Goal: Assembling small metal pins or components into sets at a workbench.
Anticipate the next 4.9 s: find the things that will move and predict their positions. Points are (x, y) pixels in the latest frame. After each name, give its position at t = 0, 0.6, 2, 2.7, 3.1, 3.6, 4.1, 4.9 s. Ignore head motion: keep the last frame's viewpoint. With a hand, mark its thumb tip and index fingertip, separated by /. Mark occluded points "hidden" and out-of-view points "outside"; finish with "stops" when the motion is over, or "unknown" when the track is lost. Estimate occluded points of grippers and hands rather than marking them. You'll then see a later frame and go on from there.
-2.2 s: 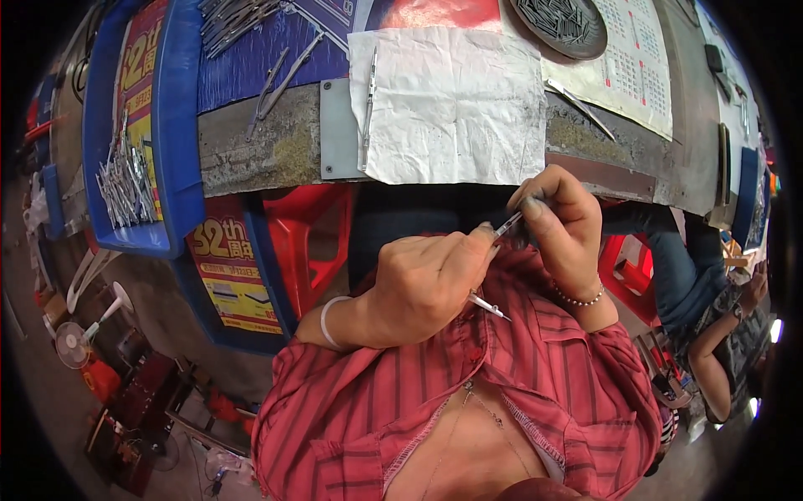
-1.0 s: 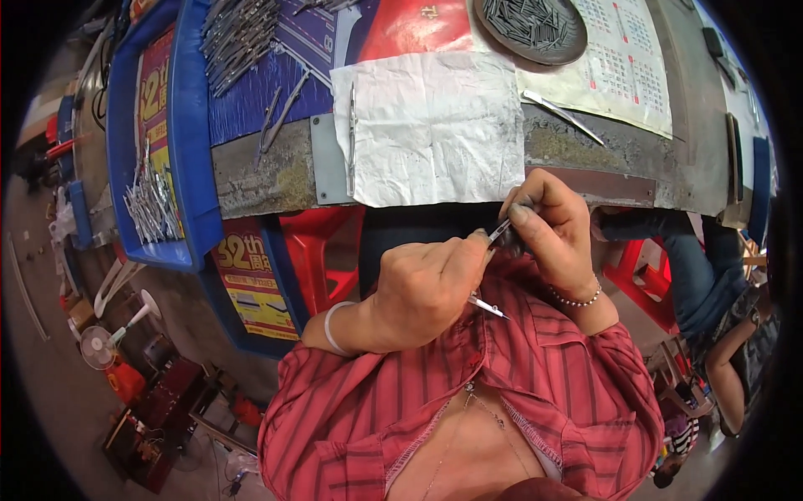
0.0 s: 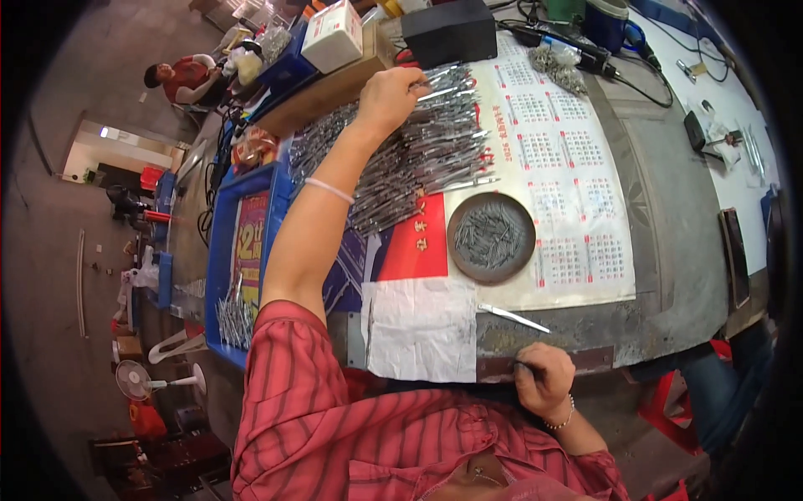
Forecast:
silver metal compass leg: (326, 302) (326, 302) (326, 302) (330, 296) (315, 300) (375, 367) (418, 386) (417, 389)
left hand: (428, 92)/(422, 84) (435, 85)/(435, 84) (330, 310)/(323, 295) (328, 305)/(326, 292) (313, 309)/(313, 296) (374, 373)/(381, 358) (414, 394)/(420, 379) (415, 398)/(416, 383)
right hand: (516, 364)/(523, 360) (509, 372)/(516, 364) (535, 342)/(535, 339) (524, 239)/(520, 227) (506, 220)/(495, 209) (510, 226)/(509, 212) (434, 390)/(424, 378) (428, 390)/(427, 373)

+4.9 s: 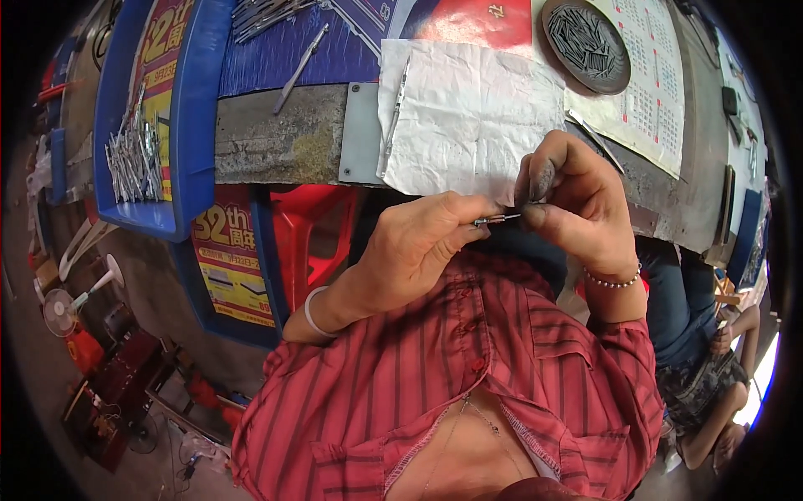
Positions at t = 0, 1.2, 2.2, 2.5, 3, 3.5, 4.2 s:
silver metal compass leg: (487, 220) (482, 226) (414, 175) (417, 167) hidden hidden hidden
silver metal compass leg: (300, 68) (300, 68) (300, 68) (300, 68) (300, 68) (312, 44) (389, 179)
small dark lead pin: (512, 217) (500, 222) (437, 162) (442, 157) hidden hidden hidden
left hand: (476, 236)/(486, 209) (460, 243)/(468, 219) (397, 193)/(396, 177) (397, 182)/(396, 163) (301, 73)/(282, 55) (294, 63)/(278, 66) (393, 184)/(396, 157)
right hand: (529, 220)/(532, 191) (503, 218)/(508, 218) (555, 188)/(549, 187) (565, 181)/(562, 175) (628, 83)/(629, 72) (585, 29)/(588, 23) (597, 164)/(597, 143)

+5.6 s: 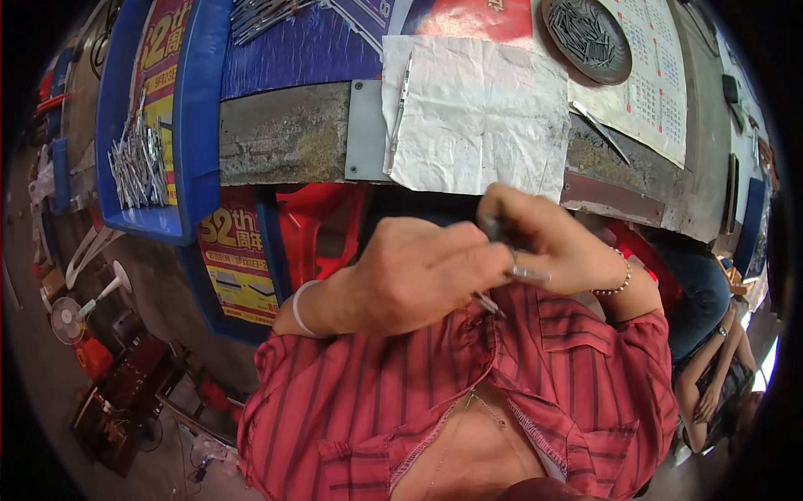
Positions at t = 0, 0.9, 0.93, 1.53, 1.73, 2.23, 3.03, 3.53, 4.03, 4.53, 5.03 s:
silver metal compass leg: (486, 303) (453, 251) (453, 251) (457, 253) (455, 252) (469, 272) (496, 279) (525, 262) (537, 265) (547, 251) hidden
silver metal compass leg: (524, 272) (496, 231) (496, 231) (499, 234) (497, 234) (494, 238) (503, 229) (517, 214) (525, 216) (531, 199) hidden
small dark lead pin: hidden (469, 258) (469, 258) (471, 260) (470, 260) (484, 280) (512, 285) (540, 266) (551, 269) (562, 254) hidden
small dark lead pin: hidden (522, 231) (522, 231) (525, 234) (525, 233) (518, 240) (525, 227) (546, 212) (556, 215) (565, 198) hidden
left hand: (482, 271)/(495, 254) (467, 239)/(476, 221) (466, 241)/(477, 223) (471, 241)/(481, 222) (470, 241)/(479, 221) (459, 241)/(469, 219) (470, 239)/(482, 222) (495, 235)/(507, 212) (507, 238)/(519, 213) (514, 225)/(528, 199) unknown
right hand: (503, 257)/(501, 231) (532, 224)/(542, 190) (532, 224)/(540, 189) (541, 229)/(551, 195) (541, 230)/(552, 197) (532, 244)/(546, 219) (529, 224)/(538, 222) (552, 203)/(548, 209) (559, 206)/(554, 209) (567, 191)/(561, 191) (572, 202)/(586, 193)

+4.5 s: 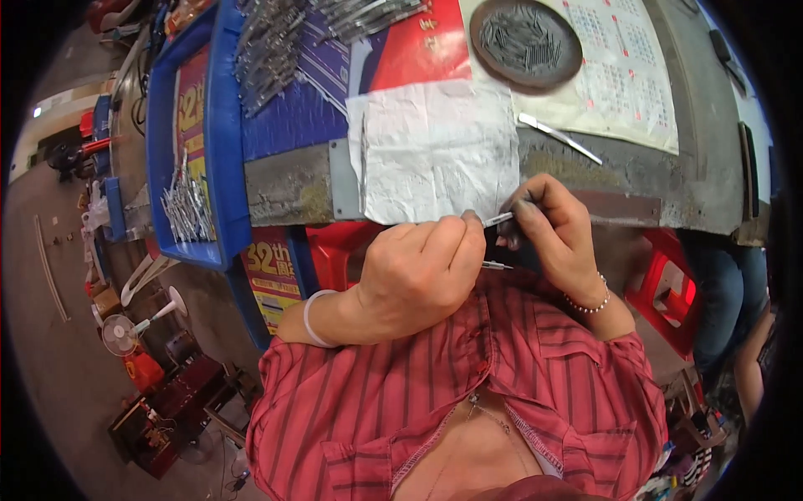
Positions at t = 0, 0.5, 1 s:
silver metal compass leg: (497, 219) outside outside
left hand: (460, 245)/(467, 221) outside outside
right hand: (519, 207)/(517, 208) (538, 216)/(547, 205) (530, 222)/(546, 207)

